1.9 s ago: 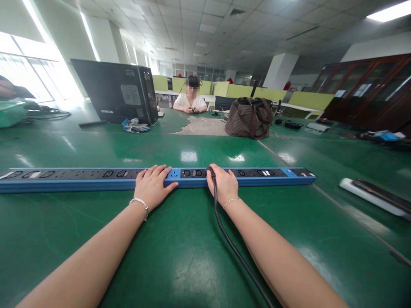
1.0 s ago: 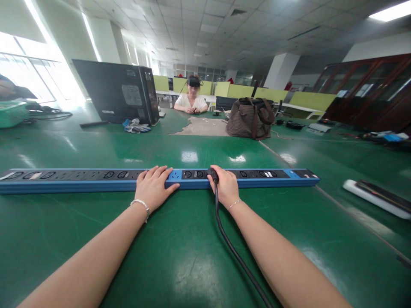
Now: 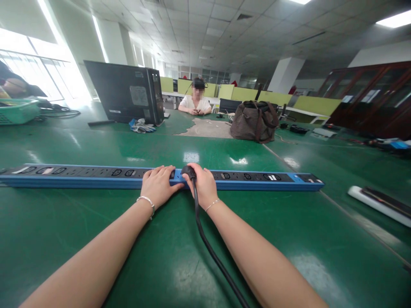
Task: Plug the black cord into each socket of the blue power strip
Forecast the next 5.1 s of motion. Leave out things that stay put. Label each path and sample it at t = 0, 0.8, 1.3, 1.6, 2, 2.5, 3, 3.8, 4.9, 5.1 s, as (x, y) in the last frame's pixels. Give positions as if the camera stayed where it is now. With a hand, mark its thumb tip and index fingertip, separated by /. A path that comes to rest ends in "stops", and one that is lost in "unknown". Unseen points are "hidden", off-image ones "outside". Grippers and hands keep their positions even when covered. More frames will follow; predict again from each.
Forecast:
black power cord with plug: (190, 173) (179, 176) (180, 175) (178, 175) (180, 175) (215, 166) (222, 172) (221, 172) (218, 175) (217, 176)
left hand: (181, 182)/(175, 169) (176, 180)/(176, 170) (176, 180)/(176, 170) (174, 178)/(176, 171) (176, 181)/(176, 171) (182, 184)/(176, 170) stops
right hand: (185, 174)/(187, 166) (180, 176)/(179, 169) (180, 176)/(179, 169) (178, 176)/(179, 169) (179, 176)/(179, 168) (209, 165)/(210, 161) (216, 170)/(215, 166) (217, 170)/(216, 167) (214, 175)/(213, 170) (214, 175)/(213, 170)

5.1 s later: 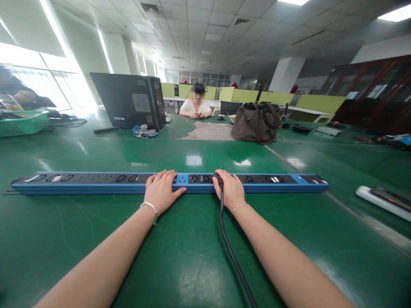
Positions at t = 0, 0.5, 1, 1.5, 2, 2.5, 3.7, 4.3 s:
black power cord with plug: (219, 179) (219, 178) (219, 178) (271, 170) (267, 175) (266, 178) (266, 178) (300, 172)
right hand: (215, 178)/(215, 173) (215, 177)/(215, 173) (215, 176)/(216, 171) (270, 167)/(265, 165) (264, 173)/(261, 170) (260, 178)/(257, 173) (261, 176)/(259, 174) (300, 169)/(295, 168)

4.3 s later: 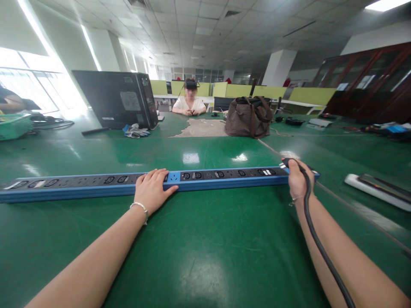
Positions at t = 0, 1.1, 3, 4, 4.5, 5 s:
black power cord with plug: (290, 163) (288, 168) (297, 169) (311, 161) (292, 164) (287, 168)
right hand: (290, 160)/(285, 160) (284, 166)/(286, 166) (296, 167)/(295, 167) (308, 163)/(306, 161) (293, 163)/(293, 159) (287, 168)/(286, 163)

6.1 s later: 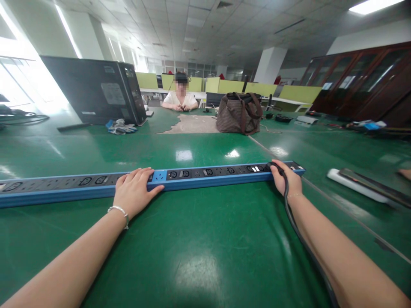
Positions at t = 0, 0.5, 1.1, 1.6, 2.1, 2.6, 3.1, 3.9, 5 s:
black power cord with plug: (274, 166) (273, 165) (249, 164) (246, 166) (245, 168) (244, 167) (252, 162) (201, 168) (197, 170)
right hand: (272, 167)/(272, 161) (274, 165)/(273, 160) (250, 163)/(248, 157) (245, 165)/(243, 160) (243, 170)/(241, 163) (242, 169)/(241, 163) (252, 162)/(250, 157) (198, 167)/(198, 162) (195, 169)/(195, 164)

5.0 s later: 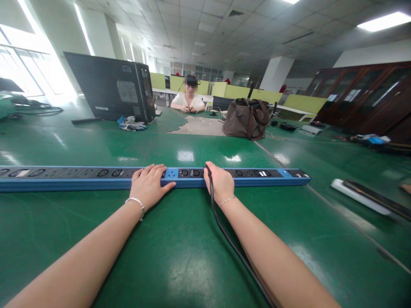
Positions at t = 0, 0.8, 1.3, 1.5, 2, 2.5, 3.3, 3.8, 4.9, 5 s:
black power cord with plug: (208, 170) (209, 174) (209, 173) (209, 173) (224, 157) (183, 186) (164, 168) (170, 169) (171, 174) (171, 173)
left hand: (173, 182)/(167, 168) (173, 182)/(167, 168) (173, 182)/(166, 168) (173, 182)/(166, 168) (173, 182)/(166, 169) (190, 195)/(186, 177) (168, 172)/(168, 162) (173, 174)/(174, 164) (172, 177)/(174, 165) (173, 177)/(174, 165)
right hand: (207, 169)/(206, 164) (207, 172)/(205, 167) (206, 174)/(206, 167) (206, 173)/(206, 167) (218, 161)/(220, 153) (182, 185)/(185, 172) (195, 177)/(194, 166) (195, 177)/(193, 168) (194, 180)/(189, 173) (193, 181)/(188, 174)

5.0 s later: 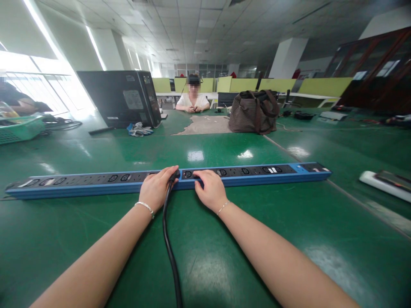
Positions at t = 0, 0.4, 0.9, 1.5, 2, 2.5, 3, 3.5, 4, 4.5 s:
black power cord with plug: (175, 175) (175, 175) (136, 162) (133, 173) (134, 178) (134, 177) (134, 177) (126, 170) (171, 168) (170, 170)
left hand: (177, 179)/(178, 167) (179, 177)/(178, 168) (142, 166)/(140, 157) (137, 176)/(135, 168) (138, 181)/(136, 170) (138, 179)/(137, 170) (139, 179)/(136, 170) (129, 173)/(122, 164) (176, 170)/(173, 161) (175, 172)/(171, 164)

